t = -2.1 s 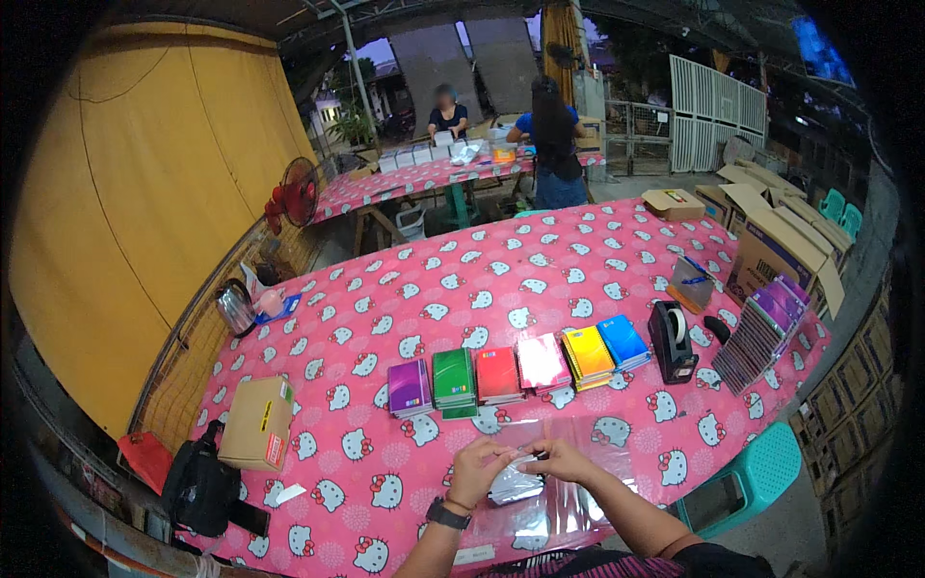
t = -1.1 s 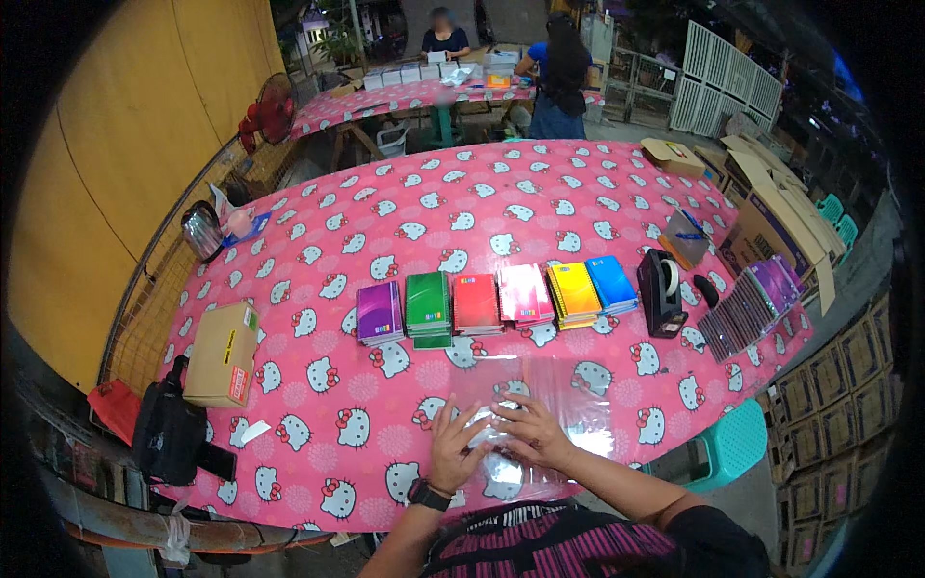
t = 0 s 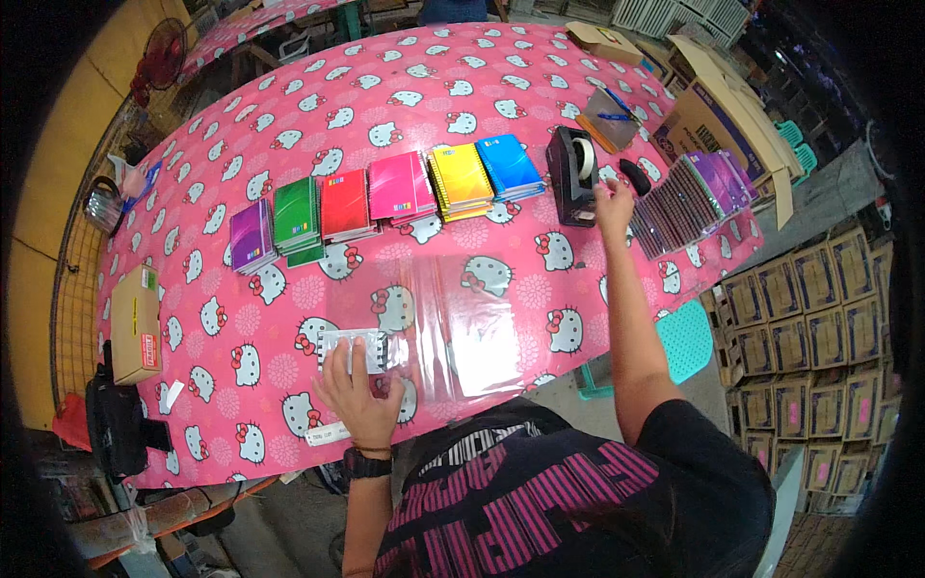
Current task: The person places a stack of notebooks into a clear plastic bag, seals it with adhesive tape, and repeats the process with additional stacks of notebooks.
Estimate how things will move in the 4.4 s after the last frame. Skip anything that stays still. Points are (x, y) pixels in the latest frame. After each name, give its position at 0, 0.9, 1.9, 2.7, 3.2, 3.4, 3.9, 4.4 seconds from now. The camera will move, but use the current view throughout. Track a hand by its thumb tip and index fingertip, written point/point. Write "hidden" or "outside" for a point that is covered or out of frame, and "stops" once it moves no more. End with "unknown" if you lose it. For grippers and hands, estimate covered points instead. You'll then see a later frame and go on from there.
wrapped notebook bundle with purple cover: (351, 351) (362, 352) (552, 244) (720, 145) (737, 163) stops
purple spiral notebook: (249, 233) (249, 233) (249, 233) (249, 233) (249, 233) (249, 233) (240, 232) (268, 342)
left hand: (390, 379)/(358, 341) (397, 384)/(365, 339) (517, 273)/(498, 228) (404, 338)/(400, 306) (424, 350)/(401, 317) (404, 357)/(379, 323) (275, 359)/(245, 340) (266, 338)/(265, 327)
right hand: (587, 186)/(591, 184) (346, 350)/(360, 319) (522, 302)/(583, 230) (732, 171)/(735, 147) (510, 288)/(499, 268) (437, 297)/(421, 280) (259, 264)/(249, 251) (290, 246)/(281, 225)

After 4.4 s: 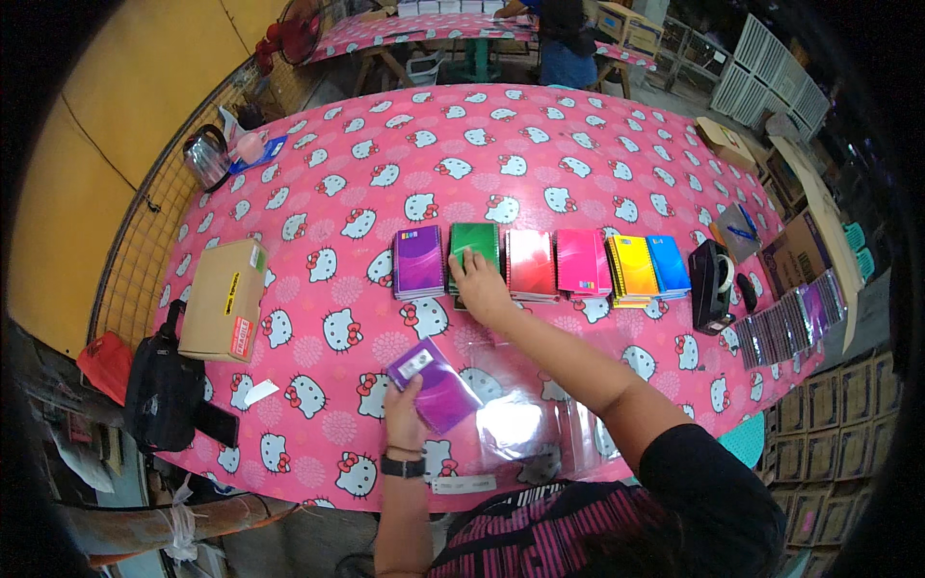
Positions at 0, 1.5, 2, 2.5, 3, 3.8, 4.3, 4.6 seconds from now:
purple spiral notebook: (434, 386) (502, 420) (487, 374) (488, 374) hidden hidden hidden hidden
green spiral notebook: (474, 249) (534, 425) (535, 424) (535, 429) (531, 432) (537, 430) (529, 437) (527, 439)
red spiral notebook: (530, 262) (513, 381) (520, 384) (525, 385) (535, 412) (534, 421) (517, 430) (519, 430)
pink spiral notebook: (581, 260) (581, 260) (578, 256) (572, 253) (512, 370) (506, 399) (553, 373) (555, 377)
yellow spiral notebook: (632, 266) (632, 266) (632, 266) (632, 266) (632, 266) (535, 365) (515, 383) (519, 382)
left hand: (416, 375)/(413, 362) (487, 373)/(490, 368) (506, 383)/(493, 371) (502, 382)/(493, 367) (500, 383)/(492, 368) (498, 380)/(485, 363) (505, 391)/(488, 366) (511, 387)/(496, 364)
right hand: (454, 284)/(450, 260) (551, 378)/(554, 370) (578, 291)/(572, 266) (576, 258)/(596, 238) (545, 376)/(524, 363) (564, 371)/(563, 355) (647, 270)/(662, 263) (669, 261)/(671, 259)

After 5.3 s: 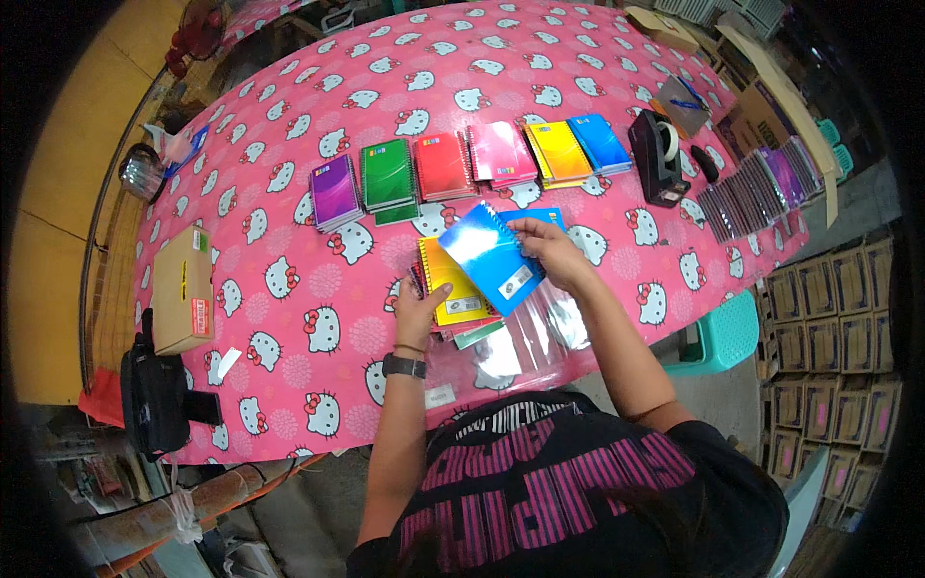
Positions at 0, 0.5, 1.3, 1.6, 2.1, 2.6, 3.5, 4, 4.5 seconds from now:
yellow spiral notebook: (451, 283) (438, 244) (485, 278) (485, 278) (482, 260) hidden hidden hidden hidden
blue spiral notebook: (491, 259) (460, 295) (456, 281) (455, 281) hidden hidden hidden hidden hidden
blue spiral notebook: (538, 224) (538, 224) (545, 224) (545, 219) (465, 287) (503, 319) (508, 335) (515, 295) (508, 289)
clear plastic wrapping sheet: (523, 325) (523, 325) (523, 325) (523, 325) (523, 325) (523, 325) (523, 325) (538, 296) (533, 289)
left hand: (447, 284)/(432, 268) (421, 273)/(428, 265) (430, 283)/(418, 264) (429, 284)/(416, 265) (450, 284)/(424, 259) (481, 332)/(439, 267) (504, 336)/(470, 296) (494, 281)/(488, 276) (481, 290)/(447, 281)
right hand: (518, 239)/(504, 223) (456, 285)/(432, 277) (541, 242)/(544, 226) (546, 212)/(549, 189) (498, 286)/(502, 255) (514, 337)/(514, 249) (503, 339)/(497, 284) (560, 254)/(562, 239) (565, 248)/(563, 246)

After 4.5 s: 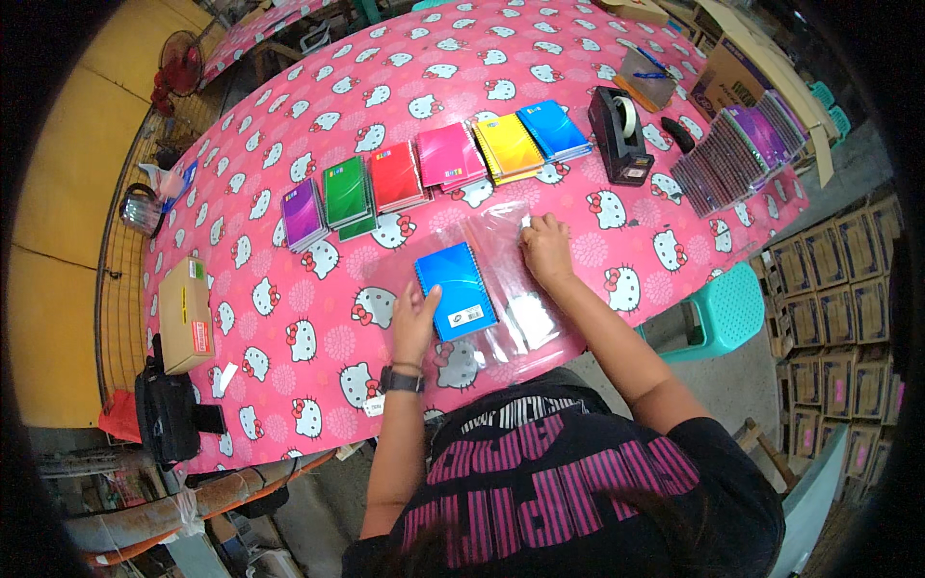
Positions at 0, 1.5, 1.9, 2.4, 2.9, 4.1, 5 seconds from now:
clear plastic wrapping sheet: (506, 286) (479, 295) (481, 295) (475, 296) (471, 298) (460, 298) (472, 297)
left hand: (441, 293)/(413, 287) (440, 307)/(436, 288) (448, 304)/(444, 285) (439, 304)/(431, 282) (442, 309)/(431, 289) (469, 309)/(407, 275) (454, 313)/(432, 277)
right hand: (526, 242)/(525, 240) (486, 311)/(467, 280) (482, 301)/(493, 242) (471, 314)/(487, 248) (465, 321)/(457, 265) (433, 288)/(454, 284) (485, 325)/(462, 259)

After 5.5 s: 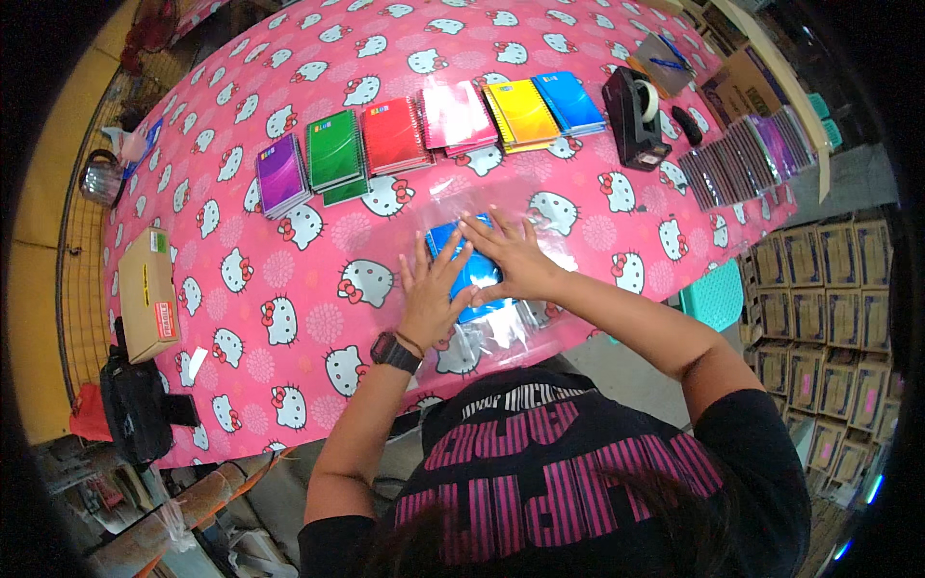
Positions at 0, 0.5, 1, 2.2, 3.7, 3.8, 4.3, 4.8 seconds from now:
blue spiral notebook: (468, 267) (468, 268) (463, 266) (471, 259) (449, 287) (448, 287) (449, 287) (441, 287)
clear plastic wrapping sheet: (474, 275) (471, 274) (465, 269) (472, 271) (446, 276) (445, 278) (447, 278) (438, 277)
left hand: (475, 289)/(470, 247) (474, 287)/(472, 243) (471, 286)/(469, 243) (443, 319)/(423, 261) (422, 338)/(426, 286) (423, 336)/(430, 285) (431, 338)/(456, 288) (424, 339)/(450, 293)
right hand: (476, 307)/(462, 226) (523, 329)/(512, 324) (652, 129)/(660, 125) (512, 297)/(501, 246) (516, 307)/(462, 299) (516, 307)/(461, 300) (509, 316)/(456, 303) (594, 157)/(593, 146)

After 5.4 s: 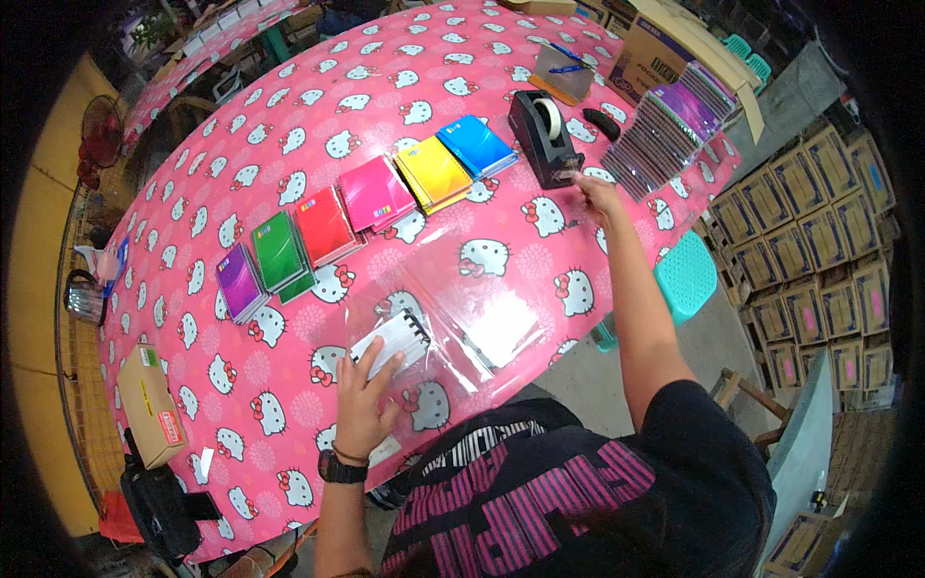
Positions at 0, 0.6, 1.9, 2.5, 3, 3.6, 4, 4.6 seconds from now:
blue spiral notebook: (395, 353) (396, 344) (393, 351) (388, 356) (385, 356) (393, 351) (400, 340) (408, 309)
clear plastic wrapping sheet: (390, 344) (391, 338) (390, 346) (387, 351) (384, 352) (391, 348) (399, 338) (405, 305)
left hand: (392, 400)/(401, 357) (402, 402)/(406, 349) (389, 350)/(358, 329) (435, 370)/(391, 345) (426, 372)/(388, 345) (436, 372)/(400, 337) (431, 375)/(381, 341) (413, 356)/(337, 309)
right hand: (574, 174)/(573, 183) (407, 329)/(420, 299) (411, 365)/(403, 333) (480, 205)/(476, 195) (566, 153)/(573, 156) (389, 352)/(391, 329) (397, 321)/(414, 313) (425, 341)/(411, 290)

